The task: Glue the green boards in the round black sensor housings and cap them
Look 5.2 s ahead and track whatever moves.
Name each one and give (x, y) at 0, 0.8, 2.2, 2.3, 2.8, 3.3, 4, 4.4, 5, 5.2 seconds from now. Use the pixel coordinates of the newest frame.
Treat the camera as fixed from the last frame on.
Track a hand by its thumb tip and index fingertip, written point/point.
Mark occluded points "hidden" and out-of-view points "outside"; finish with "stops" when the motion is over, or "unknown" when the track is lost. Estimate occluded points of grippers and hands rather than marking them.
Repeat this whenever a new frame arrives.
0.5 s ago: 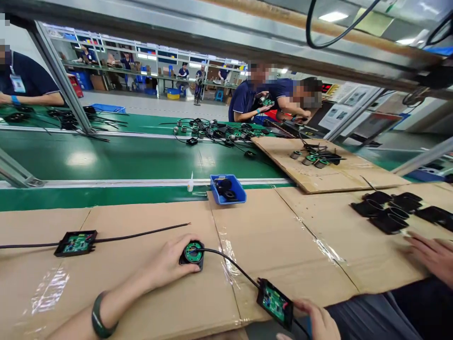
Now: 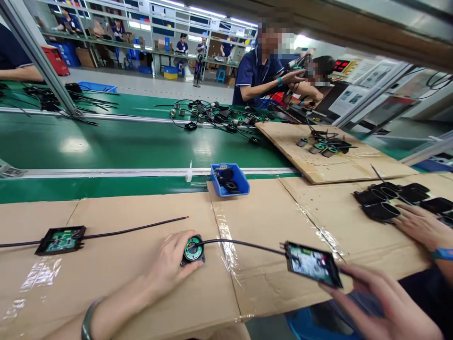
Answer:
round black sensor housing with cable and circuit box: (193, 250) (188, 252) (184, 260) (184, 260) (185, 257) stops
small white glue bottle: (189, 174) (189, 174) (238, 249) (241, 250) (230, 249) (219, 266) (213, 264) stops
left hand: (200, 260)/(197, 237) (189, 274)/(193, 243) (188, 256)/(195, 250) (187, 255)/(196, 251) (187, 256)/(196, 253) (188, 259)/(198, 257) stops
right hand: (331, 287)/(335, 267) (208, 228)/(209, 227) (244, 245)/(236, 239) (247, 246)/(236, 241) (235, 243)/(227, 236) (213, 269)/(211, 254) (207, 268)/(203, 255) stops

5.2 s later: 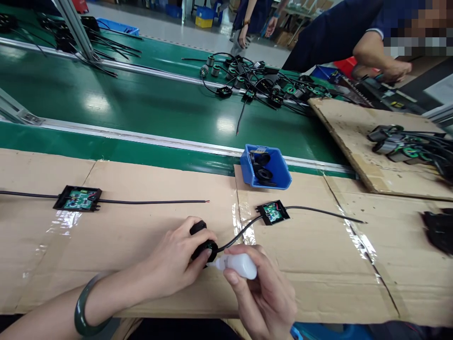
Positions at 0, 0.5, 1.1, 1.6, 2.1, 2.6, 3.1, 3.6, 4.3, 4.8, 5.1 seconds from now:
round black sensor housing with cable and circuit box: (205, 246) (205, 246) (205, 246) (205, 246) (205, 247) (203, 249) (207, 260) (207, 260) (207, 260) (207, 257) (205, 241)
small white glue bottle: (239, 265) (245, 262) (236, 274) (243, 269) (239, 273) (283, 269) (244, 269) (239, 275) (246, 270) (268, 265) (282, 184)
left hand: (206, 249)/(216, 248) (206, 248)/(216, 247) (206, 249)/(216, 246) (206, 249)/(216, 248) (207, 248)/(216, 246) (218, 279)/(216, 244) (218, 287)/(218, 252) (216, 285)/(218, 251) (216, 284)/(218, 249) (215, 294)/(219, 248) (213, 261)/(216, 232)
right hand: (230, 269)/(230, 256) (237, 260)/(237, 251) (228, 273)/(227, 260) (235, 266)/(236, 256) (231, 271)/(230, 260) (282, 271)/(283, 256) (237, 272)/(241, 254) (233, 275)/(236, 257) (239, 265)/(246, 252) (267, 269)/(268, 250) (277, 190)/(285, 185)

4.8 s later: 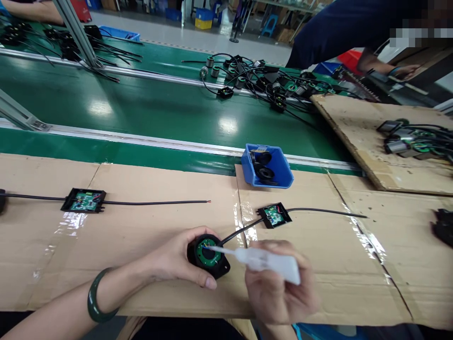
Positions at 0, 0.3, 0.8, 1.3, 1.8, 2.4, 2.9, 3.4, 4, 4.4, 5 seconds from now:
round black sensor housing with cable and circuit box: (209, 256) (206, 240) (206, 233) (206, 233) (211, 236) (211, 236) (211, 236) (211, 241) (216, 242) (217, 243) (220, 243)
small white glue bottle: (268, 263) (281, 183) (213, 150) stops
round black cap: hidden hidden hidden hidden hidden hidden (217, 229) (197, 243) (217, 238) (217, 240) (221, 240)
left hand: (216, 292)/(221, 248) (215, 260)/(217, 232) (215, 257)/(215, 222) (211, 264)/(213, 216) (212, 165)/(210, 162) (202, 208)/(195, 205) (214, 239)/(254, 227) (206, 255)/(205, 215) (228, 258)/(226, 242) (228, 260)/(226, 241) (222, 252)/(231, 247)
right hand: (267, 267)/(267, 248) (276, 189)/(284, 184) (209, 147)/(212, 145) (238, 161)/(243, 148) (296, 238)/(295, 228) (259, 163)/(261, 163) (230, 218)/(221, 219) (217, 252)/(229, 248) (230, 251)/(236, 248) (233, 250)/(237, 249) (245, 250)/(237, 248)

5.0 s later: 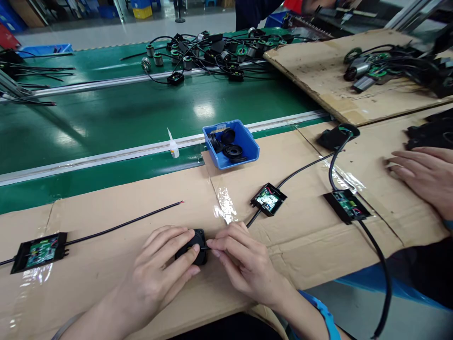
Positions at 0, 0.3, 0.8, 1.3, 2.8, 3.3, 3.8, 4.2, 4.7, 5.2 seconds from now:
round black sensor housing with cable and circuit box: (193, 248) (194, 250) (200, 260) (207, 265) (204, 274) (202, 269) (203, 273) (198, 276) (197, 276) (197, 268)
round black cap: (190, 247) (191, 249) (199, 262) (207, 270) (204, 279) (202, 274) (203, 277) (197, 281) (198, 278) (199, 272)
left hand: (194, 259)/(201, 251) (198, 271)/(201, 250) (197, 273)/(211, 268) (207, 259)/(218, 234) (209, 260)/(211, 261) (208, 255)/(209, 258) (212, 266)/(207, 262) (188, 257)/(205, 257) (203, 276)/(212, 263) (204, 262)/(212, 256)
right hand: (220, 247)/(209, 249) (220, 245)/(209, 247) (210, 279)/(200, 248) (211, 276)/(200, 242) (204, 272)/(192, 258) (202, 275)/(195, 260) (198, 290)/(187, 256) (195, 306)/(179, 252) (196, 298)/(188, 254) (193, 282)/(187, 247)

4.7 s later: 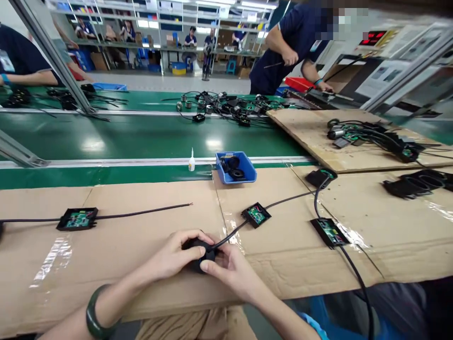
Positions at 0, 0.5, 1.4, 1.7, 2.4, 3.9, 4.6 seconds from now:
round black sensor housing with cable and circuit box: (200, 256) (204, 271) (206, 278) (206, 272) (202, 274) (95, 247) (76, 248)
round black cap: (202, 255) (203, 250) (203, 251) (201, 249) (202, 252) outside outside
left hand: (207, 251)/(214, 247) (208, 243)/(214, 243) (209, 241)/(215, 242) (198, 216)/(215, 240) (207, 242)/(212, 246) (6, 262)/(16, 258) outside
right hand: (200, 264)/(194, 241) (199, 254)/(195, 234) (202, 254)/(199, 239) (201, 251)/(195, 240) (199, 256)/(196, 239) unknown

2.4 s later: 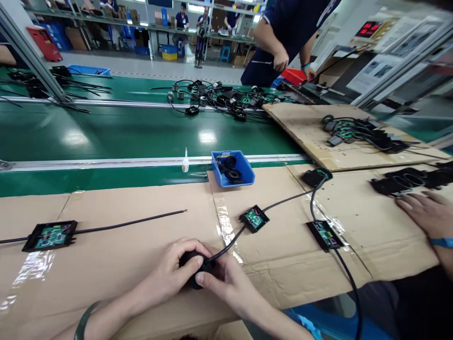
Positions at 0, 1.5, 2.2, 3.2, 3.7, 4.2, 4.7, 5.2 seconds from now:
round black sensor housing with cable and circuit box: (195, 270) (81, 251) (59, 253) stops
round black cap: (197, 270) outside outside hidden hidden hidden hidden hidden
round black sensor housing with cable and circuit box: (316, 178) hidden hidden (311, 169) (210, 243) (209, 249) (206, 245) (201, 247)
left hand: (203, 259)/(209, 261) outside outside unknown

